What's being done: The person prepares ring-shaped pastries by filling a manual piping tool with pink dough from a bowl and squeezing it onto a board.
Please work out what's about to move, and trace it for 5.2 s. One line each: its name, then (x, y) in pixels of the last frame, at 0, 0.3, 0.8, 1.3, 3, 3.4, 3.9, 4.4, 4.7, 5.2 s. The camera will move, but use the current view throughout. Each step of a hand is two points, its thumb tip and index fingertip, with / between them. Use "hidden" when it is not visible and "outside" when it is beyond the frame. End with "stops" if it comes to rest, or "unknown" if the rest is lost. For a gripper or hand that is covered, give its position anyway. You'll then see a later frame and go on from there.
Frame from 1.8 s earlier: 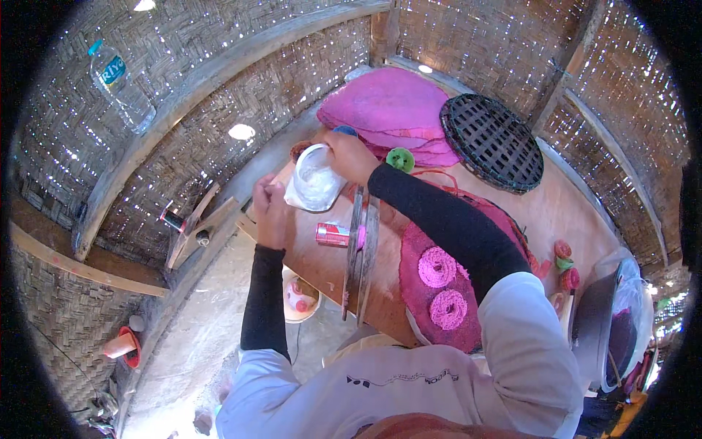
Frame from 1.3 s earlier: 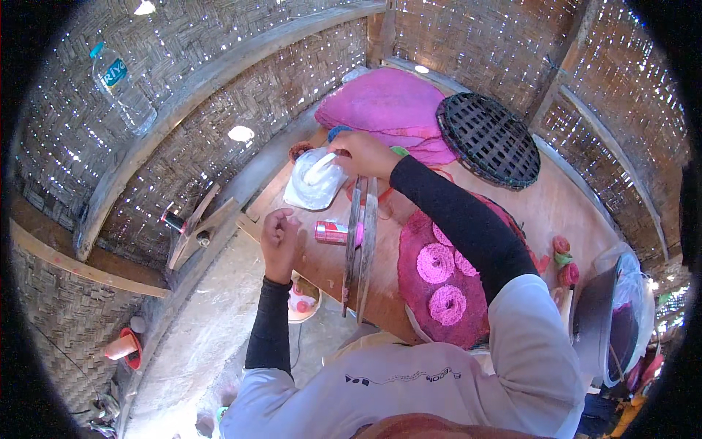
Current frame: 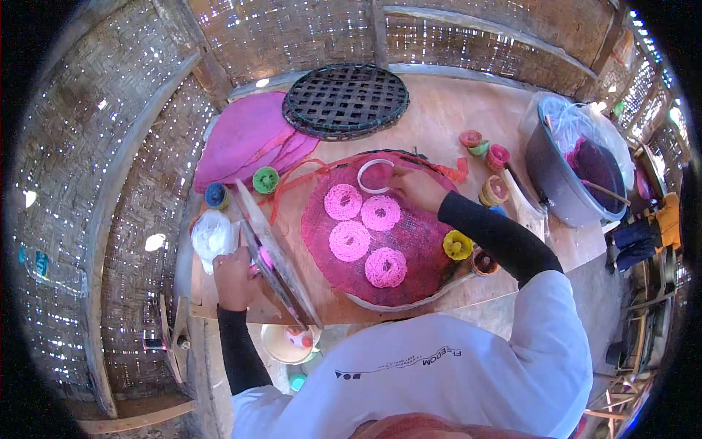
wooden press handle with red can barrel: (258, 267) (281, 245) (347, 187) (539, 192) (512, 172) (514, 180) (512, 170) (523, 168) (552, 152) (554, 145)
wooden press handle with plunger: (274, 255) (230, 253) (366, 195) (587, 196) (518, 120) (520, 128) (522, 125) (532, 127) (552, 120) (539, 102)
wooden spatula coated in pink dough: (601, 190) (601, 190) (601, 190) (601, 190) (596, 153) (594, 158) (590, 153) (595, 162) (629, 172) (618, 173)
left hand: (262, 274)/(251, 262) (236, 249)/(219, 240) (408, 213)/(407, 179) (552, 214)/(557, 170) (488, 151)/(494, 130) (489, 153)/(498, 133) (489, 150)/(505, 131) (511, 150)/(514, 131) (553, 148)/(547, 130) (556, 145)/(553, 129)
right hand: (395, 191)/(394, 190) (388, 187)/(387, 183) (461, 219)/(462, 164) (603, 140)/(604, 117) (584, 166)/(585, 165) (584, 165)/(585, 164) (581, 158)/(582, 158) (587, 166)/(587, 165) (621, 172)/(617, 169) (598, 174)/(595, 162)

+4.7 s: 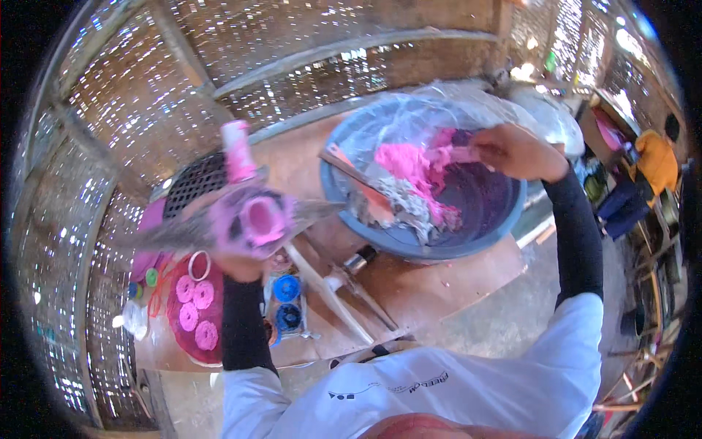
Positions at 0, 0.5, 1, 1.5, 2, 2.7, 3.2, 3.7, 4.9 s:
wooden press handle with red can barrel: (257, 221) (260, 210) (210, 210) (177, 209) (164, 282) (183, 291) (209, 312) (173, 241) (194, 260)
wooden press handle with plunger: (244, 184) (221, 177) (185, 193) (209, 184) (271, 268) (214, 295) (185, 299) (181, 217) (193, 242)
wooden spatula coated in pink dough: (494, 153) (347, 207) (269, 230) (460, 188) (476, 180) stops
left hand: (259, 214)/(244, 198) (258, 210)/(241, 196) (219, 197)/(198, 193) (196, 204)/(168, 197) (198, 253)/(182, 242) (189, 295)/(178, 280) (217, 330)/(211, 319) (156, 259)/(155, 229) (157, 233)/(162, 241)
right hand: (481, 158)/(477, 155) (312, 226)/(305, 208) (304, 257)/(301, 245) (454, 200)/(453, 191) (368, 229)/(338, 237) (199, 293)/(211, 266) (185, 325)/(187, 276) (182, 252)/(207, 257) (202, 240)/(229, 261)

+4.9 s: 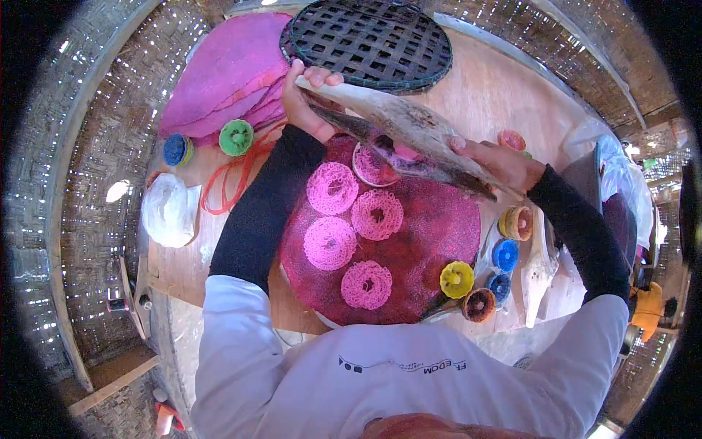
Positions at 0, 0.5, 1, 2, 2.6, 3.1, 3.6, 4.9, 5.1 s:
white plastic ring: (376, 164) (376, 164) (376, 164) (378, 159) (418, 150) (421, 275) (414, 277) stops
wooden press handle with red can barrel: (393, 151) (372, 142) (393, 122) (294, 99) (269, 109) (258, 157) (314, 267) (548, 342) (544, 340)
wooden press handle with plunger: (408, 123) (377, 115) (425, 104) (314, 62) (294, 70) (273, 109) (317, 217) (593, 228) (590, 199)
left hand: (294, 60)/(302, 80) (267, 51)/(268, 76) (284, 40)/(325, 35) (327, 104)/(308, 77) (302, 131)/(296, 127) (299, 157)/(290, 141) (358, 232)/(342, 216) (588, 266)/(594, 225) (588, 281)/(604, 260)
right hand: (455, 143)/(454, 185) (421, 145)/(438, 168) (470, 135)/(465, 170) (375, 184)/(379, 123) (415, 179)/(423, 109) (412, 293)/(430, 238) (516, 292)/(554, 250) (614, 253)/(611, 241) (605, 228)/(609, 226)

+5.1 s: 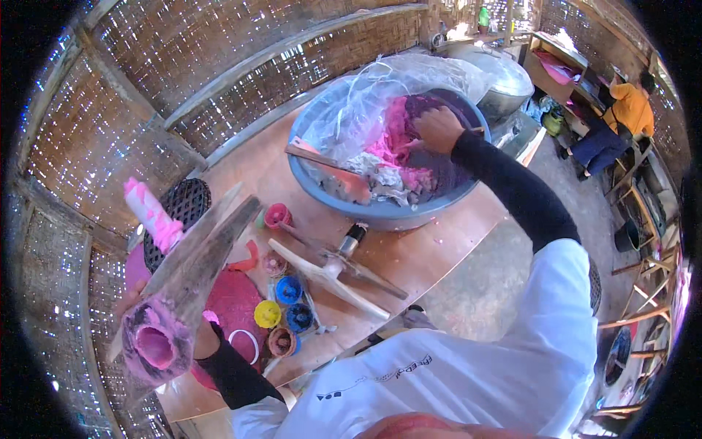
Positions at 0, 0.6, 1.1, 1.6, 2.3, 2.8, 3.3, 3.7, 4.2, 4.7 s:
wooden press handle with red can barrel: (157, 344) (212, 346) (211, 353) (220, 319) (278, 190) (227, 215) (220, 218) (240, 200) (117, 316) (171, 356)
wooden press handle with plunger: (181, 252) (210, 265) (211, 272) (219, 239) (212, 186) (190, 218) (191, 218) (204, 197) (199, 241) (263, 330)
wooden spatula coated in pink dough: (439, 136) (421, 92) (426, 100) (432, 110) (370, 138) (280, 174) (326, 201) (334, 212) (438, 117) (434, 124)
left hand: (151, 309)/(125, 307) (199, 300)/(184, 309) (204, 305)/(185, 315) (212, 272)/(186, 281) (272, 189)/(238, 184) (209, 217)/(198, 218) (231, 202)/(210, 198) (219, 211)/(200, 198) (145, 291)/(132, 273) (188, 345)/(172, 324)
right hand: (413, 144)/(419, 135) (414, 105)/(418, 103) (423, 117)/(423, 117) (426, 122)/(425, 121) (347, 159)/(349, 150) (344, 205)/(307, 172) (373, 229)/(340, 198) (373, 226)/(340, 202) (434, 120)/(425, 116) (289, 263)/(258, 319)

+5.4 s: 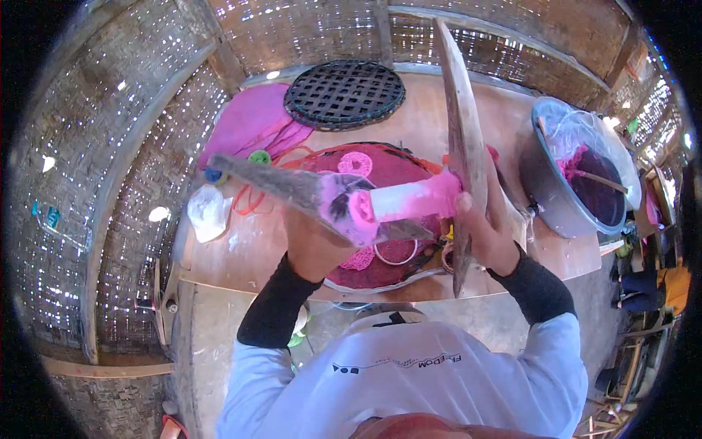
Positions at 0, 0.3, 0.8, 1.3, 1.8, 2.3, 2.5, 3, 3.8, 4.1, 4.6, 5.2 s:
wooden press handle with red can barrel: (351, 209) (356, 224) (375, 204) (449, 163) (460, 161) (427, 174) (417, 174) (430, 176) (414, 181) (435, 162) (521, 166) (499, 173)
wooden press handle with plunger: (466, 181) (418, 181) (434, 185) (511, 166) (513, 158) (471, 162) (464, 161) (482, 167) (461, 166) (485, 153) (565, 175) (539, 182)
brown and blue mold stack: (450, 257) (450, 257) (450, 257) (450, 257) (450, 257) (450, 257) (380, 317) (376, 316) (368, 323) (371, 279) (465, 202) (463, 198)
yellow plastic mold: (449, 233) (449, 233) (449, 233) (449, 233) (449, 233) (449, 233) (449, 233) (449, 233) (449, 233) (449, 233) (449, 233) (397, 261)
round tray with red mesh: (367, 214) (367, 214) (367, 214) (367, 214) (365, 219) (347, 205) stops
left hand: (368, 210)/(361, 189) (379, 242)/(371, 222) (375, 223)/(363, 202) (400, 285)/(394, 270) (412, 281)/(409, 270) (334, 284)/(336, 271) (362, 313)/(338, 287) (379, 319)/(363, 304) (369, 330)/(354, 314) (363, 284)/(358, 269) (469, 198)/(448, 189) (400, 287)/(408, 250)
right hand: (461, 196)/(470, 147) (409, 239)/(426, 146) (450, 260)/(400, 246) (497, 238)/(455, 196) (513, 229)/(468, 199) (487, 229)/(450, 212) (479, 232)/(442, 217) (490, 245)/(453, 217) (480, 239)/(443, 224) (495, 229)/(463, 201) (554, 250)/(527, 211) (538, 247)/(507, 224)

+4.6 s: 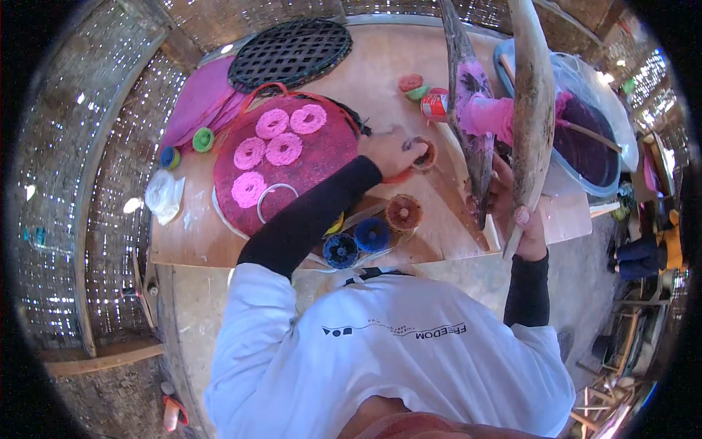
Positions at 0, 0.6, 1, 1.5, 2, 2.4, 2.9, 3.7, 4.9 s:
wooden press handle with red can barrel: (471, 108) (440, 117) (433, 125) (446, 127) (486, 138) (504, 135) (491, 132) (490, 122) (259, 200)
wooden press handle with plunger: (533, 119) (495, 126) (485, 136) (495, 140) (530, 157) (551, 158) (533, 154) (532, 135) (261, 173)
yellow plastic mold: (335, 224) (336, 223) (343, 249) (381, 233) (374, 198) (453, 173) (442, 176) stops
dark blue plastic mold: (340, 250) (340, 250) (347, 254) (362, 233) (380, 206) (408, 195) (435, 184) stops
bright blue plastic mold: (372, 235) (372, 235) (372, 235) (377, 223) (383, 209) (407, 199) (432, 187) stops
orange and yellow mold stack: (404, 212) (404, 212) (404, 212) (404, 212) (404, 212) (404, 212) (406, 218) (424, 113) (424, 113)
left hand: (422, 149)/(401, 140) (343, 251)/(351, 211) (351, 272)/(351, 232) (388, 254)/(389, 207) (389, 216)/(396, 164) (447, 194)/(463, 153) (408, 243)/(419, 192) (386, 85)/(366, 50) (181, 173)/(191, 160)
right hand: (516, 214)/(486, 164) (491, 210)/(459, 179) (477, 217)/(453, 182) (487, 226)/(461, 190) (509, 230)/(491, 196) (525, 233)/(505, 191) (511, 226)/(495, 189) (510, 215)/(493, 187) (301, 169)/(317, 193)

